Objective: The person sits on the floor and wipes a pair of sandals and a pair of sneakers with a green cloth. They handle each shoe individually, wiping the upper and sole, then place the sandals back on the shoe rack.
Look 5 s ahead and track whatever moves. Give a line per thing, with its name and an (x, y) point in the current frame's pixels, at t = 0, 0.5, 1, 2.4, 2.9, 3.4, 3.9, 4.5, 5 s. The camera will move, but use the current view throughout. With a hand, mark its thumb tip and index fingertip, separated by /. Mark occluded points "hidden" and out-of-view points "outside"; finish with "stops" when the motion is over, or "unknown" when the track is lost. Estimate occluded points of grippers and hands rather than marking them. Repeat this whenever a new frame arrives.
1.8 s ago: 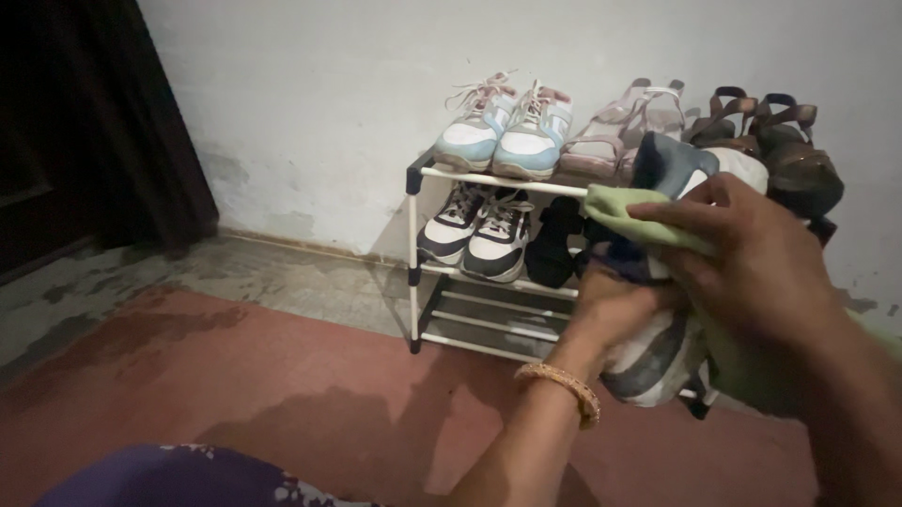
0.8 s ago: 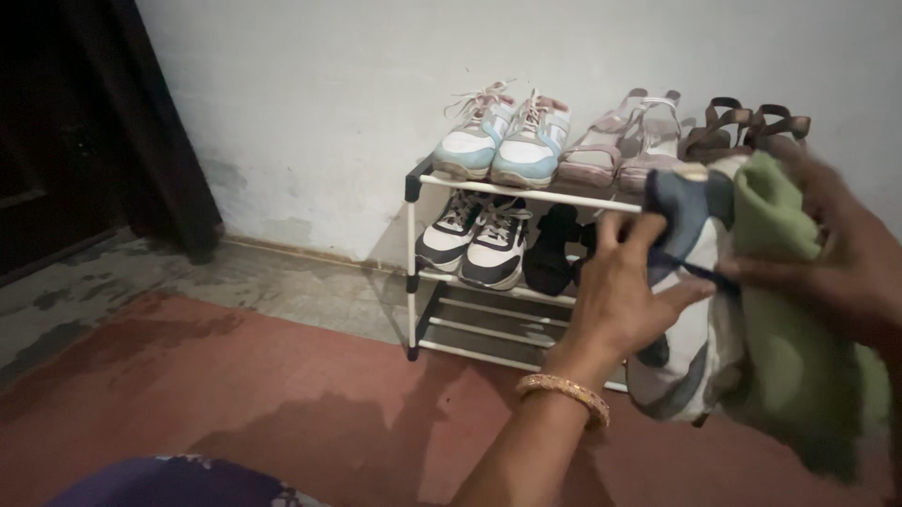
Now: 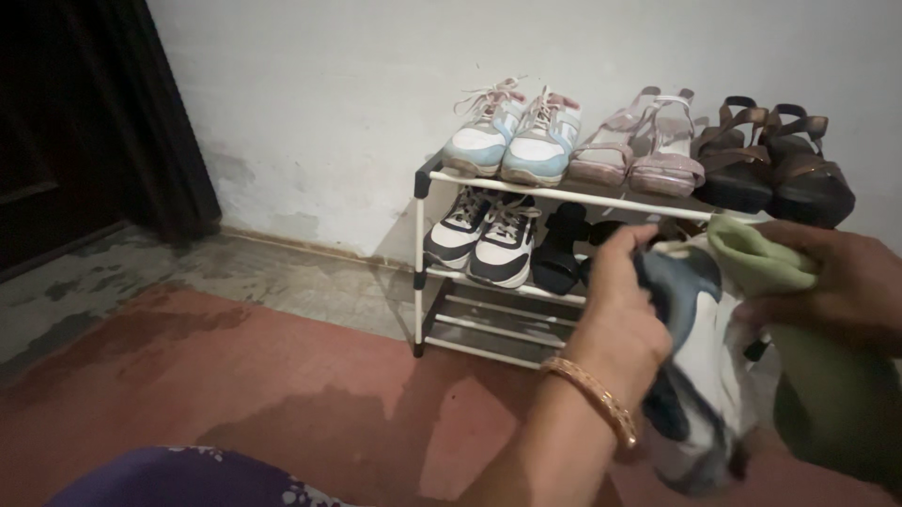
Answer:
white and navy sneaker: (693, 359) (693, 328) (689, 300) (693, 305) (600, 281) (621, 247) (622, 251) (621, 246) (593, 231)
green cloth: (817, 345) (752, 315) (740, 306) (769, 309) (718, 346) (758, 339) (744, 345) (732, 351) (691, 347)
left hand: (661, 224)/(676, 241) (674, 261)/(678, 265) (682, 245)/(682, 250) (666, 256)/(702, 242) (631, 228)/(696, 243) (622, 219)/(665, 287) (637, 228)/(660, 291) (656, 233)/(665, 301) (641, 221)/(646, 285)
right hand: (745, 312)/(753, 242) (732, 200)/(769, 195) (725, 219)/(755, 184) (719, 224)/(743, 209) (665, 252)/(694, 221) (719, 236)/(751, 226) (710, 243)/(737, 212) (698, 251)/(717, 224) (662, 243)/(683, 214)

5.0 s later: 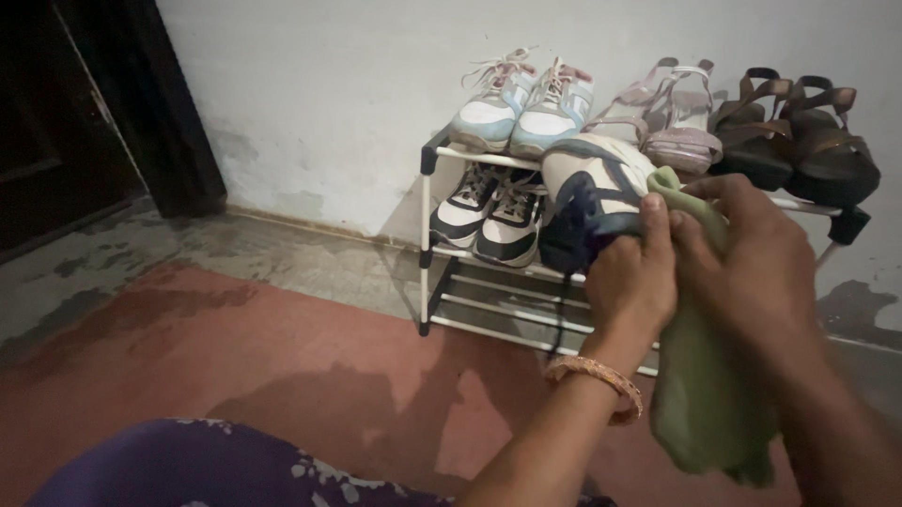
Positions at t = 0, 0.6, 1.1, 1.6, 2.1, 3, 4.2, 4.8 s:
white and navy sneaker: (603, 208) (621, 213) (654, 224) (686, 245) (643, 225) (666, 189) (735, 243) (696, 243)
green cloth: (705, 331) (728, 346) (761, 346) (811, 301) (770, 308) (724, 287) (787, 272) (724, 301)
left hand: (656, 198)/(658, 265) (667, 202)/(673, 267) (720, 225)/(693, 291) (768, 245)/(712, 311) (705, 214)/(701, 288) (739, 241)/(693, 252) (645, 168)/(730, 230) (622, 177)/(681, 229)
right hand: (678, 221)/(701, 189) (697, 227)/(724, 196) (730, 230)/(758, 206) (801, 177)/(835, 171) (700, 199)/(700, 174) (733, 218)/(729, 207) (791, 190)/(813, 152) (701, 216)/(713, 174)

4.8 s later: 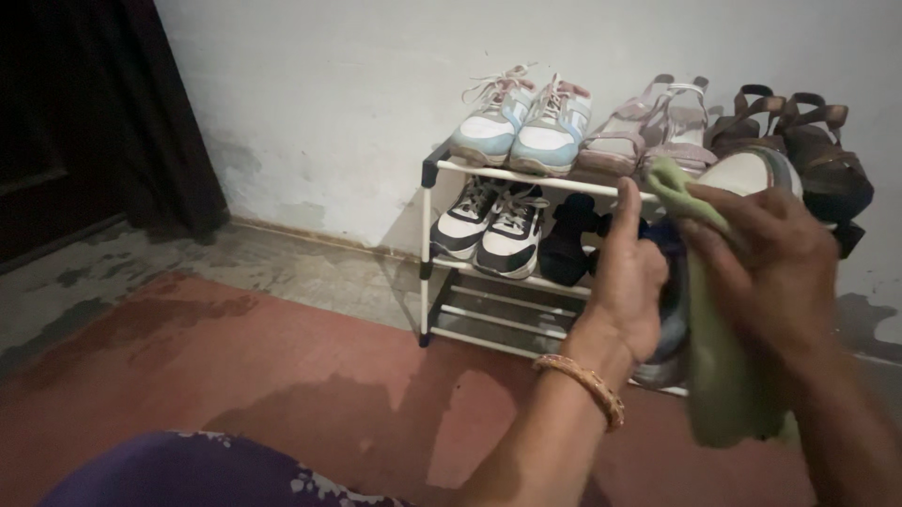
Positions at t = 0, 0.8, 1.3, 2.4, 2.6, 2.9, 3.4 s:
white and navy sneaker: (691, 253) (692, 263) (715, 264) (725, 241) (741, 244) (736, 268) (718, 286)
green cloth: (719, 310) (705, 314) (793, 297) (802, 292) (810, 288) (838, 286) (759, 345)
left hand: (620, 190)/(676, 241) (606, 190)/(690, 218) (720, 252)/(721, 275) (729, 251)/(725, 246) (701, 224)/(728, 224) (667, 227)/(731, 237) (682, 229)/(741, 238)
right hand: (696, 228)/(706, 188) (679, 239)/(686, 197) (779, 215)/(868, 180) (795, 198)/(810, 181) (801, 202)/(824, 186) (841, 181)/(857, 181) (717, 229)/(733, 218)

